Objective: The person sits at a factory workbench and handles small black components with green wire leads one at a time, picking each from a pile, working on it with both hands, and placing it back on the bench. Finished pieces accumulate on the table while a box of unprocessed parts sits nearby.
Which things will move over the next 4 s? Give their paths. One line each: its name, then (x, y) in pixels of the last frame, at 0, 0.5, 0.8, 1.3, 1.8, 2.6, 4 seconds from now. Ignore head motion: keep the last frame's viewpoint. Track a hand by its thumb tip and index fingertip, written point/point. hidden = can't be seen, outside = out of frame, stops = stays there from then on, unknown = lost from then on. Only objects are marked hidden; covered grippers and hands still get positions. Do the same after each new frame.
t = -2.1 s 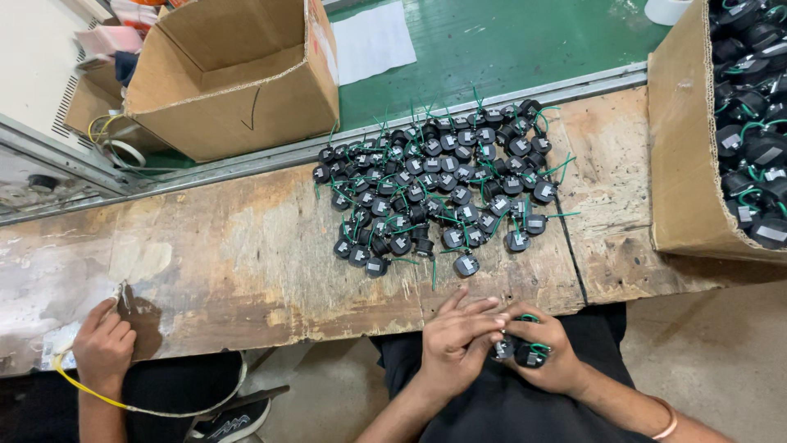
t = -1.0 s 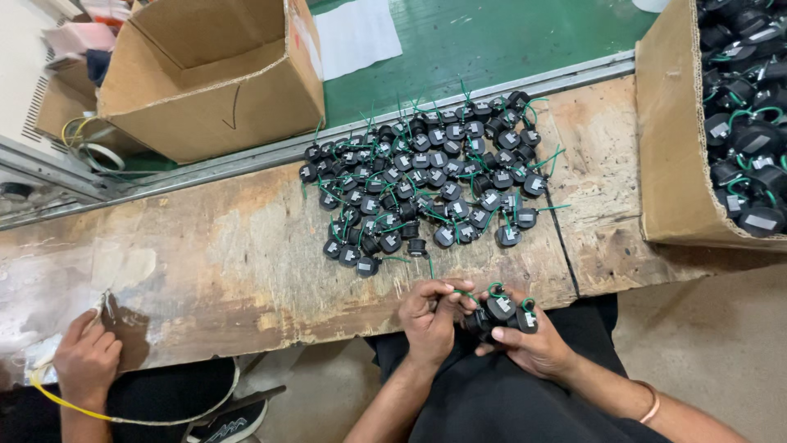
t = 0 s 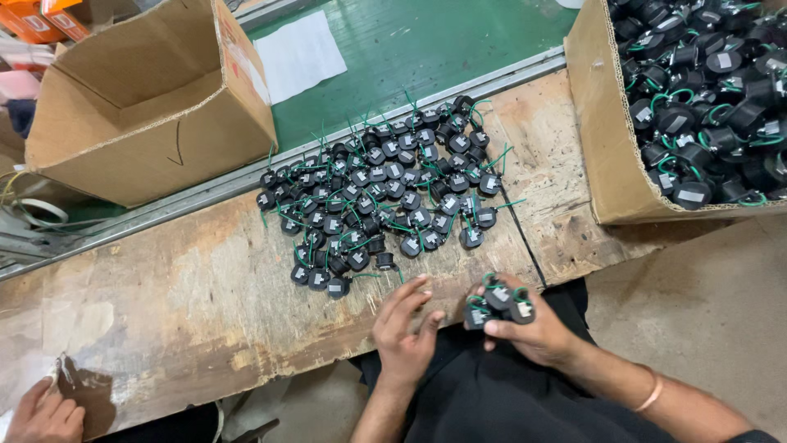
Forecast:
black component with green lead: (498, 297) outside hidden hidden hidden hidden hidden
black component with green lead: hidden hidden hidden hidden (445, 262) (484, 322) (482, 319)
left hand: (440, 308)/(426, 296) (415, 289)/(411, 284) (411, 292)/(407, 287) (445, 267)/(430, 229) (411, 250)/(408, 238) (446, 314)/(447, 310) (475, 307)/(467, 294)
right hand: (486, 327)/(477, 287) (656, 3)/outside (664, 16)/outside (651, 0)/outside (510, 300)/(499, 293) (468, 351)/(458, 315) (466, 331)/(460, 281)

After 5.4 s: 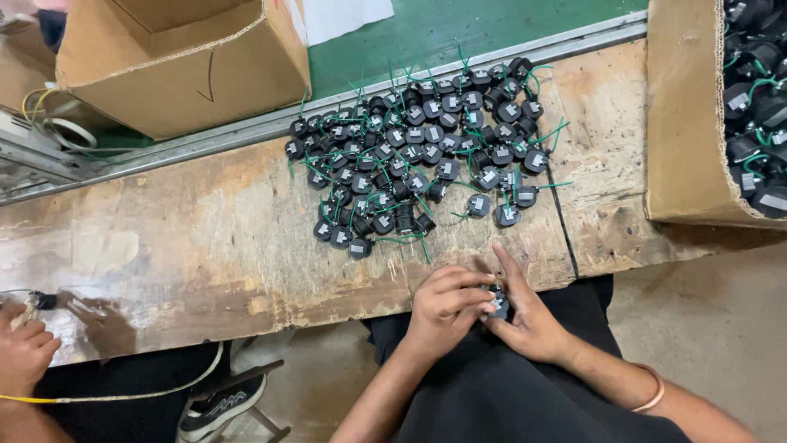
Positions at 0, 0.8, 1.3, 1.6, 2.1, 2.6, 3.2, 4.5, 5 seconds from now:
black component with green lead: (496, 304) (504, 289) hidden hidden hidden hidden hidden hidden hidden
black component with green lead: (424, 224) (443, 259) (490, 313) (493, 323) (512, 311) (515, 313) (549, 295) (537, 310) hidden
black component with green lead: hidden hidden hidden hidden (411, 206) (485, 304) (516, 281) (510, 293) hidden
black component with green lead: (478, 206) (478, 206) (478, 206) (478, 206) (478, 206) (478, 206) (478, 206) (487, 308) hidden
left hand: (489, 306)/(489, 295) (442, 267)/(446, 260) (486, 321)/(473, 306) (475, 283)/(458, 271) (387, 192)/(389, 188) (461, 284)/(459, 287) (458, 234)/(445, 218) (472, 302)/(454, 288) (363, 260)/(357, 256)
right hand: (481, 318)/(495, 243) (481, 310)/(478, 268) (473, 332)/(475, 302) (470, 343)/(479, 320) (472, 324)/(484, 302) (477, 327)/(474, 290) (503, 299)/(506, 263) (495, 319)/(486, 282) unknown

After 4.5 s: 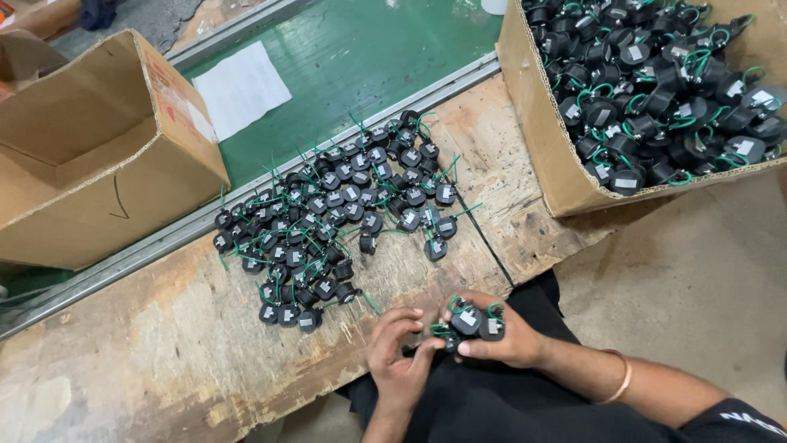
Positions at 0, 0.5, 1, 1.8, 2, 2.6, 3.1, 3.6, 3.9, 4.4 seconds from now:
black component with green lead: (309, 320) (309, 320) (309, 320) (291, 366) (283, 365) (437, 331) (446, 344) (447, 336) hidden hidden
black component with green lead: (289, 315) (289, 315) (289, 315) (289, 315) (289, 315) (289, 315) (289, 315) (293, 351) (430, 352) (428, 353)
left hand: (438, 337)/(416, 329) (324, 330)/(316, 327) (317, 326)/(289, 316) (307, 334)/(286, 339) (262, 340)/(254, 325) (424, 340)/(419, 332) (290, 347)/(274, 347) (315, 326)/(306, 324) (428, 325)/(421, 319) (424, 327)/(407, 333)

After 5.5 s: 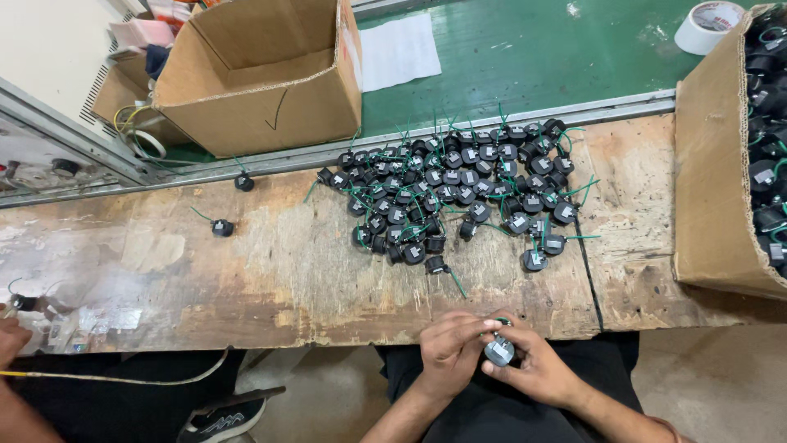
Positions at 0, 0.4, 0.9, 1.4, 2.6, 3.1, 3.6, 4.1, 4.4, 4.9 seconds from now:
black component with green lead: (498, 352) (495, 356) (517, 353) (526, 356) (498, 353) (509, 351) (524, 330) (533, 338) (533, 350) (544, 340)
black component with green lead: (379, 244) (379, 244) (374, 255) (497, 345) (472, 340) (480, 341) (502, 309) (514, 320) (509, 335) (524, 324)
black component with green lead: (395, 253) (395, 253) (395, 253) (395, 253) (395, 253) (410, 289) (427, 327) (488, 337) (483, 351) (498, 341)
black component with green lead: hidden hidden hidden hidden hidden hidden (394, 235) (394, 235) (394, 235) (388, 254)
left hand: (491, 332)/(494, 321) (488, 334)/(472, 337) (369, 255)/(368, 250) (480, 332)/(480, 326) (465, 342)/(460, 325) (390, 248)/(375, 233) (421, 308)/(420, 301) (474, 345)/(467, 332) (479, 343)/(461, 330) (381, 256)/(383, 248)
right hand: (482, 368)/(480, 339) (478, 369)/(485, 345) (482, 368)/(498, 350) (490, 370)/(492, 331) (463, 365)/(462, 329) (469, 362)/(470, 331) (498, 337)/(485, 299) (499, 345)/(496, 307) (498, 361)/(489, 325) (518, 346)/(505, 311)

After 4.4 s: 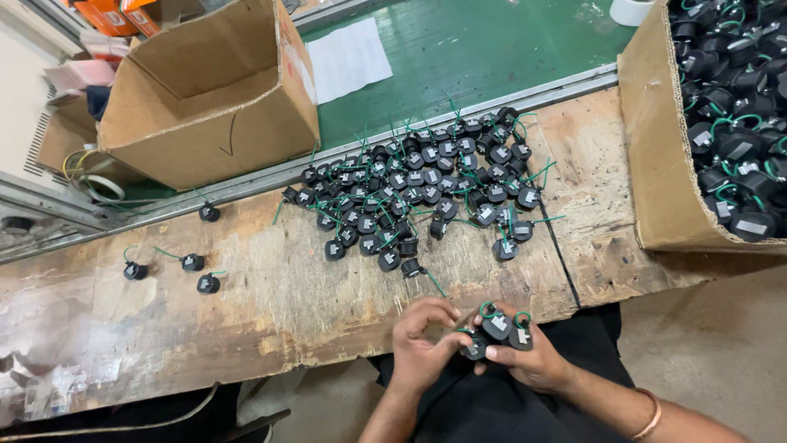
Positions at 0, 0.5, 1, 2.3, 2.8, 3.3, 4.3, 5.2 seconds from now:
black component with green lead: (520, 336) (530, 325) (528, 320) hidden hidden hidden hidden hidden
black component with green lead: (496, 325) (509, 312) (511, 299) hidden hidden hidden hidden hidden
black component with green lead: (472, 346) (486, 333) (486, 307) hidden hidden hidden hidden hidden
black component with green lead: (369, 245) (366, 263) (482, 333) hidden hidden hidden hidden hidden
black component with green lead: (389, 260) (389, 260) (389, 260) (389, 260) (395, 261) (404, 296) (486, 347) hidden
black component with green lead: (411, 267) (411, 267) (411, 267) (411, 267) (411, 267) (411, 267) (411, 267) (483, 341)
left hand: (469, 337)/(449, 328) (361, 266)/(362, 258) (471, 314)/(469, 312) (407, 269)/(363, 244) (418, 271)/(397, 247) (409, 289)/(405, 276) (405, 301)/(403, 300) (482, 320)/(472, 314)
right hand: (489, 353)/(476, 318) (506, 335)/(490, 301) (500, 335)/(492, 291) (713, 78)/(737, 26) (697, 89)/(710, 52) (550, 326)/(528, 281) (473, 362)/(471, 339) (477, 360)/(464, 315)

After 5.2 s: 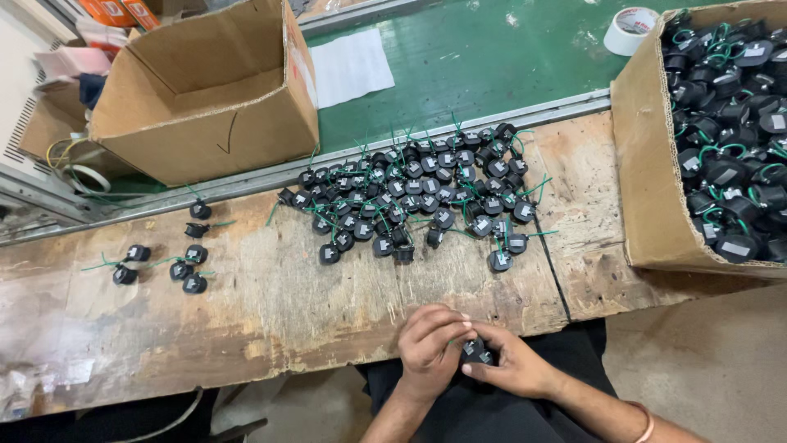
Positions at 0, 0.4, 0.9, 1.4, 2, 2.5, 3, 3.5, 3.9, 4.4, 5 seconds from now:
black component with green lead: (382, 246) (382, 246) (387, 274) (391, 300) (480, 347) (486, 343) (505, 333) (497, 347) (497, 350) (506, 348) (520, 340)
black component with green lead: (403, 255) (403, 255) (403, 255) (403, 255) (403, 255) (403, 255) (463, 317) (468, 341) (473, 340) (480, 342) (496, 328)
black component with green lead: hidden hidden hidden (398, 238) (398, 238) (398, 238) (398, 238) (398, 238) (398, 238) (398, 238) (402, 282)
left hand: (473, 331)/(464, 324) (474, 357)/(464, 345) (397, 265)/(389, 251) (395, 299)/(384, 289) (469, 350)/(456, 342) (407, 269)/(392, 246) (454, 330)/(451, 318) (449, 324)/(452, 316) (463, 335)/(458, 329) (475, 322)/(467, 312) (416, 277)/(405, 269)
right hand: (465, 371)/(453, 326) (472, 367)/(468, 347) (464, 371)/(465, 354) (462, 355)/(449, 330) (462, 366)/(463, 339) (473, 366)/(471, 349) (488, 341)/(469, 311) (470, 360)/(458, 333) (463, 364)/(472, 330) (470, 359)/(465, 331) (499, 349)/(479, 317)

